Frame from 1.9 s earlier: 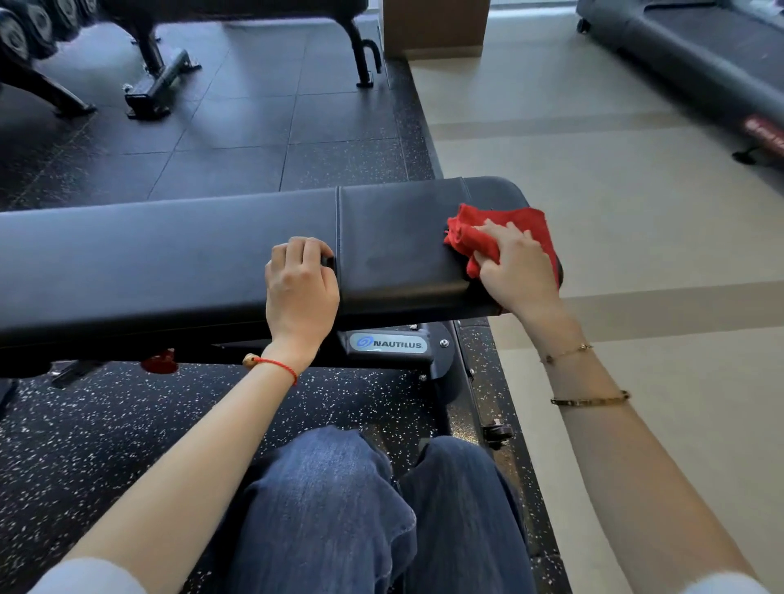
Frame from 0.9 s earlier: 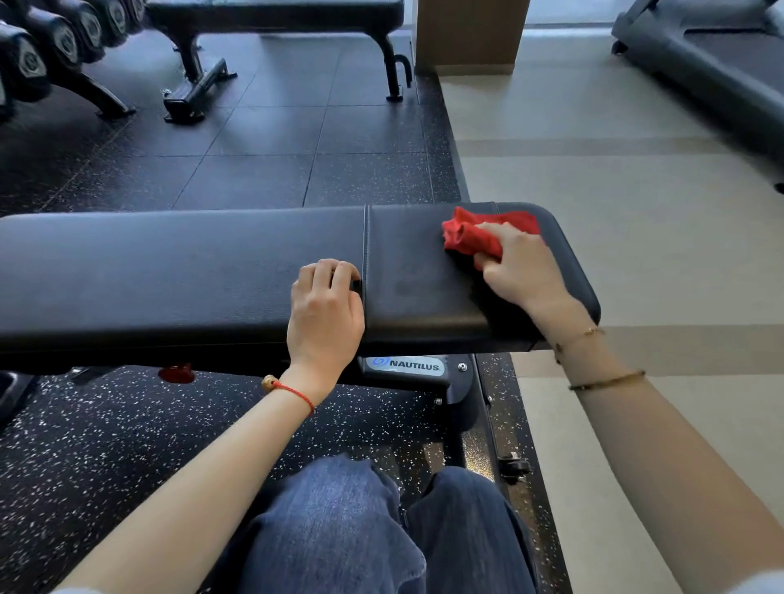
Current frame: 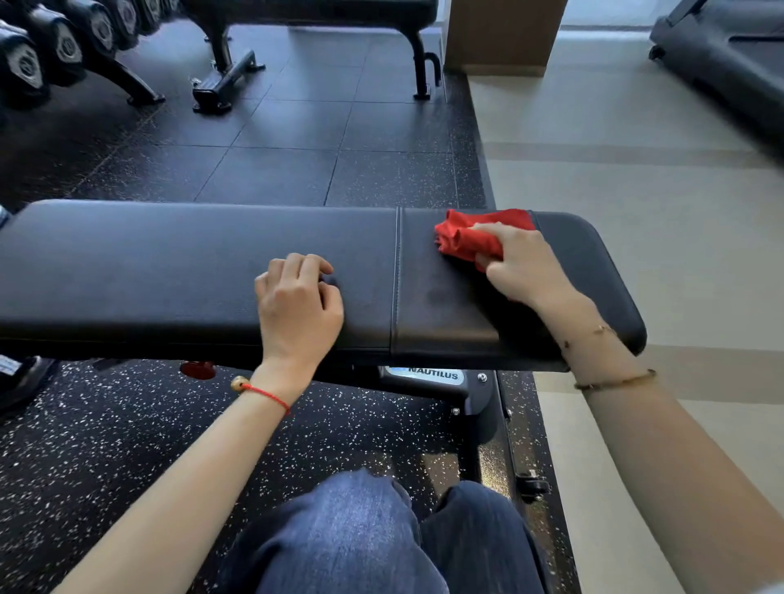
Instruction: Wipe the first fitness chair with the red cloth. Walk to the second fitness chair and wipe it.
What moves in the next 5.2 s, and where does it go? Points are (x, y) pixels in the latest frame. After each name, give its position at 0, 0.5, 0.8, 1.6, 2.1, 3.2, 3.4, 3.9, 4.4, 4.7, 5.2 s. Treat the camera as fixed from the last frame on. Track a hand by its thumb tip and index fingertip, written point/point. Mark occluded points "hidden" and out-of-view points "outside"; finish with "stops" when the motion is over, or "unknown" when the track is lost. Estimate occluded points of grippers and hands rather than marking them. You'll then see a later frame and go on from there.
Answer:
red cloth: (483, 234) (386, 257) (462, 274) (476, 266) (483, 273) (555, 144) outside hidden hidden hidden outside
left hand: (319, 288)/(324, 279) (316, 287)/(320, 282) (315, 285)/(322, 283) (317, 285)/(322, 281) (320, 286)/(323, 282) (342, 80)/(369, 81) outside unknown
right hand: (484, 261)/(464, 232) (386, 290)/(360, 260) (466, 312)/(442, 275) (455, 298)/(455, 256) (517, 251)/(533, 245) (607, 87)/(568, 147) outside unknown

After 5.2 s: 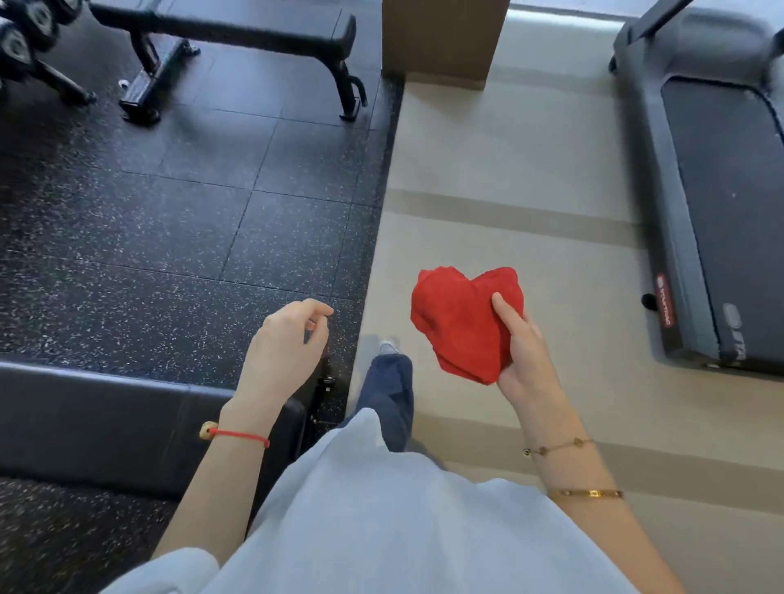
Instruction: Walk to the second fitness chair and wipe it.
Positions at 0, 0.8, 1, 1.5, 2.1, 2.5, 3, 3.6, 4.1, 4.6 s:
red cloth: (467, 322) (417, 34) outside outside outside outside outside outside (289, 7) (296, 10)
left hand: (318, 321)/(330, 314) (319, 38)/(325, 37) outside outside outside outside outside outside (264, 13)/(268, 11) (265, 14)/(269, 12)
right hand: (493, 294)/(486, 286) (427, 3)/(422, 18) outside outside outside outside outside outside (289, 7)/outside (288, 23)/(293, 8)

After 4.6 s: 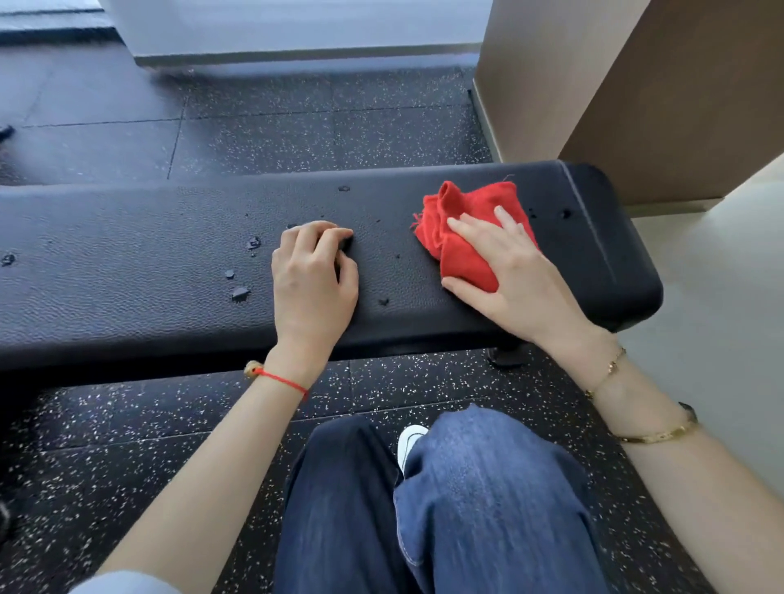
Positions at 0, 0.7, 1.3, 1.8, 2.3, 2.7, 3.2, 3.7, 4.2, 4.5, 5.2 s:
red cloth: (475, 233) (470, 194) (462, 193) (522, 191) (489, 176) (466, 194) (473, 205) (454, 213) (486, 219) (525, 168) (534, 248)
right hand: (447, 281)/(453, 220) (444, 217)/(439, 188) (442, 224)/(435, 195) (495, 214)/(496, 189) (467, 197)/(466, 171) (458, 223)/(450, 190) (464, 236)/(454, 205) (448, 245)/(434, 213) (475, 255)/(464, 222) (504, 189)/(503, 166) (512, 284)/(505, 246)

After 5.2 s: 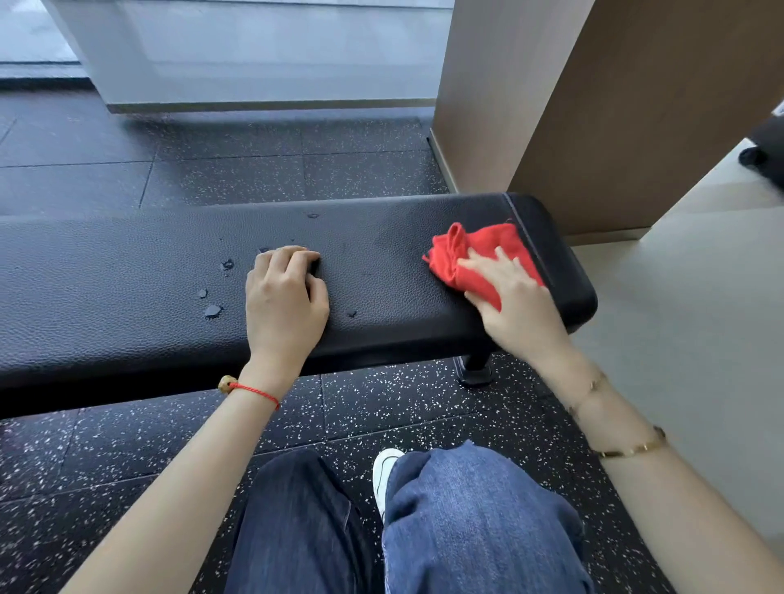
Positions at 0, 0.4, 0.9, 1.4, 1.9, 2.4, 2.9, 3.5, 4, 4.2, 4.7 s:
red cloth: (484, 261) (417, 240) (343, 229) (336, 211) (298, 209) (274, 234) (248, 244) (281, 244) (397, 253) (333, 276) (365, 220)
left hand: (306, 279)/(311, 262) (290, 280)/(299, 263) (134, 299)/(148, 288) (137, 299)/(152, 287) (135, 299)/(146, 284) (146, 291)/(132, 263) (146, 290)/(132, 261) (136, 296)/(132, 263) (149, 295)/(146, 268) (178, 283)/(192, 264) (227, 278)/(235, 265)
right hand: (468, 294)/(459, 260) (403, 269)/(394, 241) (334, 257)/(321, 232) (327, 239)/(317, 211) (293, 237)/(279, 211) (276, 264)/(257, 240) (258, 275)/(235, 249) (268, 276)/(252, 250) (388, 285)/(375, 257) (332, 318)/(309, 287) (340, 249)/(331, 223)

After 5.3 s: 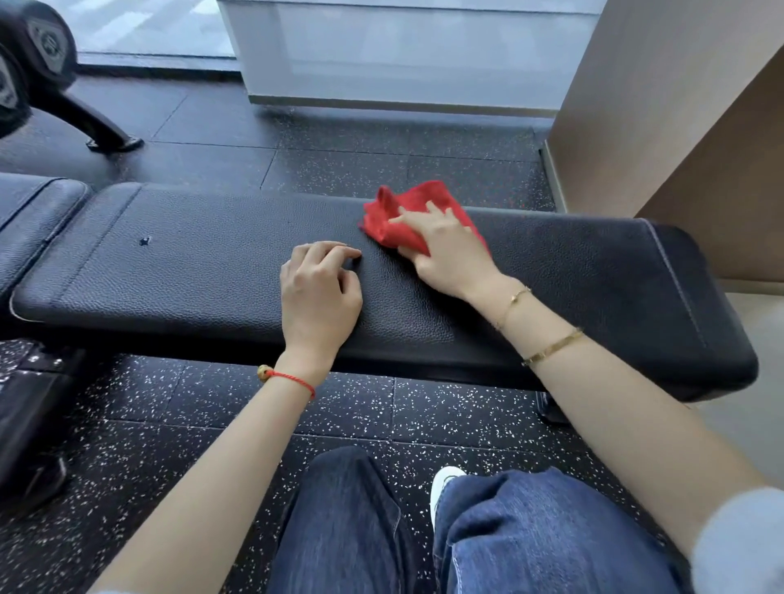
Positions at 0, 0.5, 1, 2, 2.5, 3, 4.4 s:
red cloth: (419, 220) (430, 214) (476, 225) (504, 238) (514, 224) (536, 232) (542, 258)
left hand: (343, 274)/(356, 260) (345, 272)/(357, 259) (358, 272)/(358, 260) (367, 278)/(356, 245) (367, 277)/(355, 245) (367, 278)/(355, 246) (429, 282)/(425, 261)
right hand: (404, 249)/(393, 220) (411, 241)/(400, 214) (452, 251)/(445, 223) (481, 266)/(471, 240) (491, 247)/(482, 221) (519, 257)/(512, 228) (526, 293)/(515, 259)

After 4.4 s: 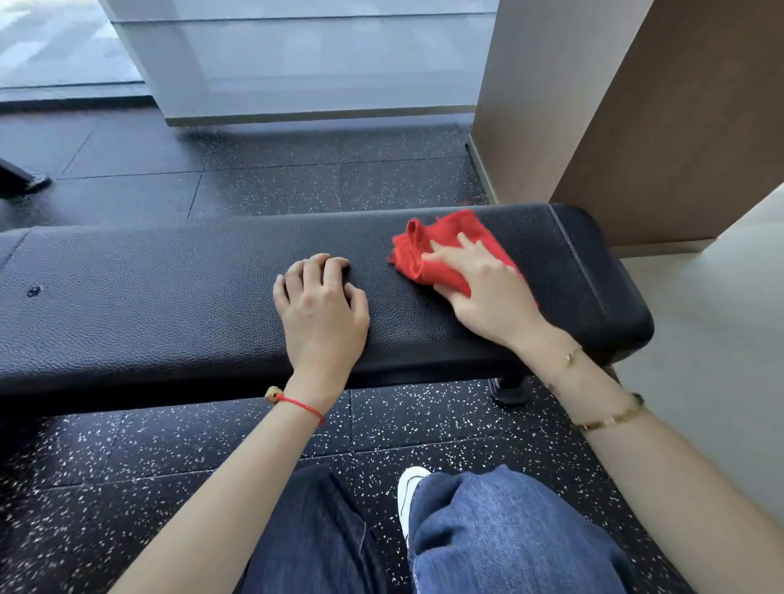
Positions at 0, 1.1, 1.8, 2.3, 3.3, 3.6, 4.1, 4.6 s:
red cloth: (451, 251) (531, 226) (570, 260) (553, 269) (485, 251) (421, 274) (315, 288) (285, 270)
left hand: (346, 290)/(341, 270) (345, 289)/(341, 269) (345, 290)/(341, 268) (345, 290)/(341, 268) (345, 290)/(340, 269) (301, 293)/(299, 270) (186, 300)/(187, 287) (188, 303)/(191, 289)
right hand: (441, 287)/(427, 256) (516, 252)/(513, 226) (554, 293)/(548, 260) (535, 301)/(526, 269) (461, 281)/(456, 249) (420, 307)/(400, 277) (318, 327)/(292, 297) (284, 303)/(265, 275)

